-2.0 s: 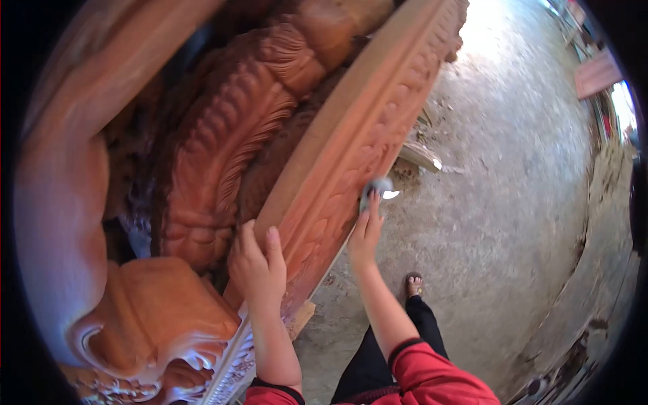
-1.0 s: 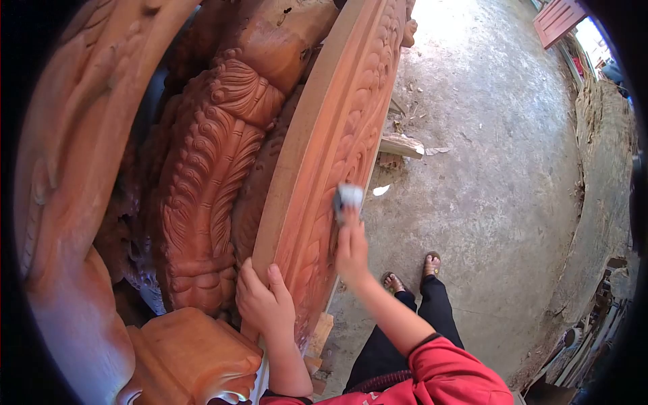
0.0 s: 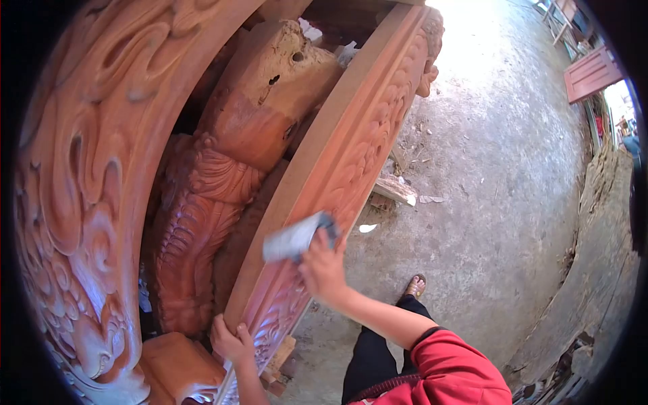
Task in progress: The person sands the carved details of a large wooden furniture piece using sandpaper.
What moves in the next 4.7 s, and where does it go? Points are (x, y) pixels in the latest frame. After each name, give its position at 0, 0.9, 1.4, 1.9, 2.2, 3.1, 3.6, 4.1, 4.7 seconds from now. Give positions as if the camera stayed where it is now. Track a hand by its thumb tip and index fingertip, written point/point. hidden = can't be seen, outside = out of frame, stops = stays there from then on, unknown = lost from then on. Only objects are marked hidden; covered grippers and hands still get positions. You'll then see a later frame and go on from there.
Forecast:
folded gray-blue sandpaper: (301, 239) (366, 112) (385, 135) (373, 165) (369, 180) (402, 91) (351, 99) (301, 52) (318, 129)
left hand: (241, 323)/(223, 316) (241, 319)/(223, 316) (239, 312)/(222, 300) (285, 233)/(255, 233) (284, 233)/(254, 237) (283, 233)/(253, 240) (282, 235)/(252, 241) (280, 236)/(252, 244) (278, 239)/(253, 247)
right hand: (306, 256)/(308, 236) (358, 155)/(359, 133) (375, 165)/(376, 148) (369, 182)/(373, 166) (366, 202)/(370, 187) (381, 122)/(387, 105) (372, 115)/(363, 97) (332, 105)/(305, 87) (306, 169)/(293, 157)

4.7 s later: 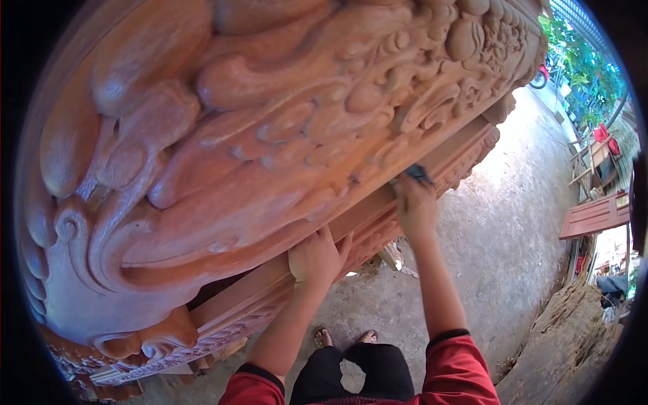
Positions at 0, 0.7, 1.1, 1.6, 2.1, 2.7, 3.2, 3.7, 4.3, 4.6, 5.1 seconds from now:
folded gray-blue sandpaper: (418, 175) (431, 152) (453, 131) (485, 134) (450, 171) (462, 172) (435, 196) (439, 201) (431, 209) (466, 173) (481, 162)
left hand: (347, 234)/(322, 230) (347, 233)/(321, 226) (344, 235)/(319, 228) (347, 231)/(318, 229) (348, 230)/(318, 227) (346, 230)/(312, 229) (352, 228)/(317, 227) (348, 229)/(311, 228) (341, 230)/(307, 230) stops
right hand: (394, 196)/(390, 183) (440, 172)/(433, 161) (455, 154)/(450, 144) (479, 151)/(481, 142) (446, 187)/(447, 177) (447, 187)/(451, 177) (430, 208)/(433, 199) (431, 210)/(437, 201) (423, 219)/(428, 209) (457, 187)/(460, 179) (473, 170)/(475, 165)

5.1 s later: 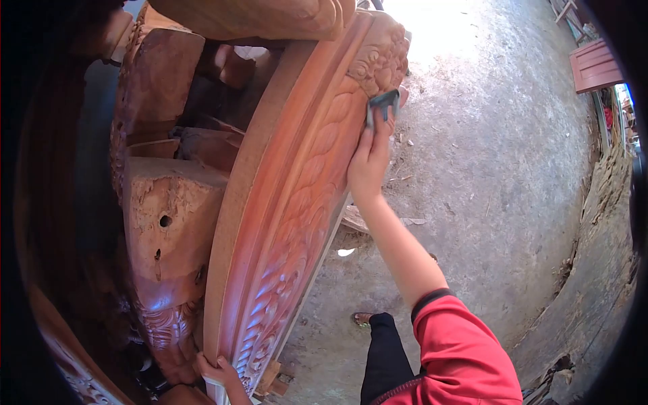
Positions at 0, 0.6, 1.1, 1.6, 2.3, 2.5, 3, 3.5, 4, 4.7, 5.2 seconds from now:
folded gray-blue sandpaper: (382, 105) (330, 130) (318, 119) (314, 124) (376, 101) (393, 55) (436, 105) (435, 79) (382, 17) (411, 28) (419, 29)
left hand: (218, 356)/(204, 352) (219, 356)/(205, 352) (219, 355)/(205, 352) (219, 355)/(208, 353) (219, 357)/(205, 353) (220, 357)/(202, 352) (236, 344)/(204, 337) (310, 93)/(259, 89) (311, 90)/(263, 90) (314, 89)/(262, 91) (311, 92)/(259, 101)
right hand: (368, 137)/(374, 116) (331, 179)/(325, 158) (323, 168)/(314, 146) (322, 166)/(309, 154) (381, 136)/(376, 114) (410, 66)/(411, 43) (437, 127)/(441, 106) (428, 116)/(427, 90) (381, 36)/(380, 14) (415, 43)/(413, 35) (427, 40)/(420, 34)

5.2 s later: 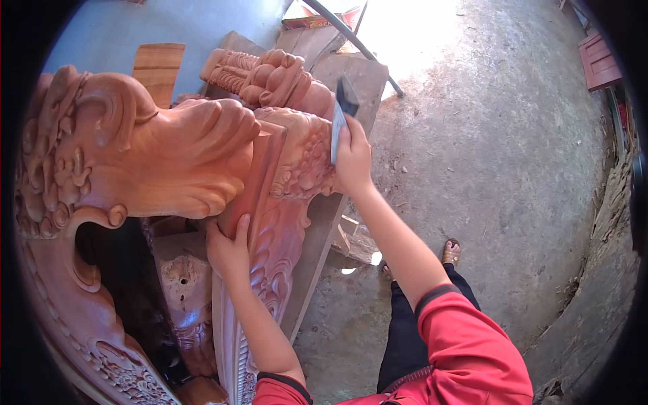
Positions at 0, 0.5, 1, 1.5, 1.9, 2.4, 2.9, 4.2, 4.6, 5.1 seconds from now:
folded gray-blue sandpaper: (341, 115) (345, 114) (347, 125) (358, 131) (349, 117) (346, 119) (351, 127) (361, 123) (361, 125) (343, 109)
right hand: (347, 131)/(346, 118) (353, 128)/(348, 121) (357, 132)/(353, 127) (364, 136)/(356, 133) (351, 128)/(348, 127) (351, 131)/(348, 128) (359, 144)/(356, 140) (368, 138)/(369, 139) (361, 144)/(360, 142) (335, 142)/(336, 125)

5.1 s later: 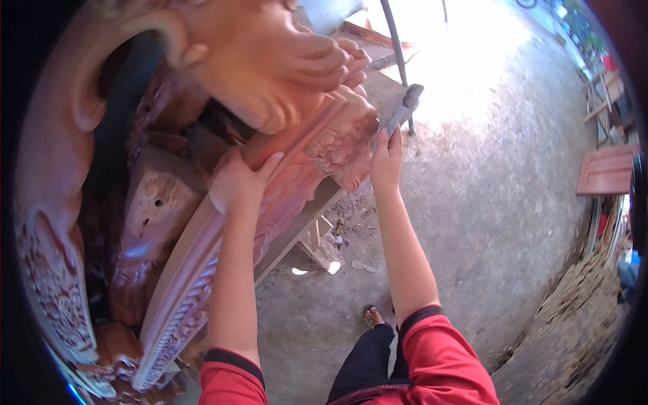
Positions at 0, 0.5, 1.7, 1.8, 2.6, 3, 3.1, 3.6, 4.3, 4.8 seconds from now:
folded gray-blue sandpaper: (400, 112) (396, 97) (383, 76) (368, 32) (317, 11) (343, 31) (345, 38) (351, 41) (351, 37) (302, 16)
left hand: (276, 155)/(237, 157) (272, 155)/(237, 149) (272, 171)/(229, 139) (271, 169)/(225, 137) (274, 167)/(231, 139) (272, 168)/(232, 141) (272, 168)/(232, 140) (260, 147)/(232, 121) (257, 59)/(173, 65) (272, 67)/(175, 84)
right hand: (382, 133)/(385, 122) (388, 118)/(384, 113) (390, 85)/(382, 86) (379, 52)/(370, 53) (322, 25)/(312, 32) (358, 50)/(347, 55) (354, 55)/(345, 58) (363, 59)/(353, 58) (357, 39)/(352, 47) (305, 25)/(302, 33)

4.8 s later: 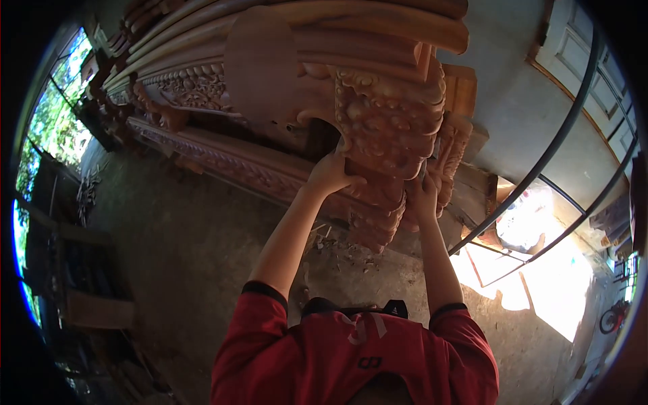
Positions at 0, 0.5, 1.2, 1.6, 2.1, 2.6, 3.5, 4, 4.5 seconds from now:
folded gray-blue sandpaper: (424, 170) (420, 157) (415, 139) (418, 141) (413, 136) (423, 138) (436, 192) (446, 181) (451, 83)
left hand: (366, 183)/(344, 135) (383, 177)/(341, 147) (346, 177)/(336, 161) (352, 177)/(344, 159) (356, 175)/(351, 160) (360, 177)/(350, 160) (365, 172)/(342, 153) (358, 167)/(344, 153) (345, 179)/(328, 165)
right hand: (416, 176)/(414, 175) (411, 145)/(407, 144) (418, 158)/(414, 155) (413, 158)/(416, 144) (406, 162)/(404, 148) (423, 152)/(412, 151) (431, 206)/(425, 212) (443, 195)/(439, 189) (443, 112)/(447, 92)

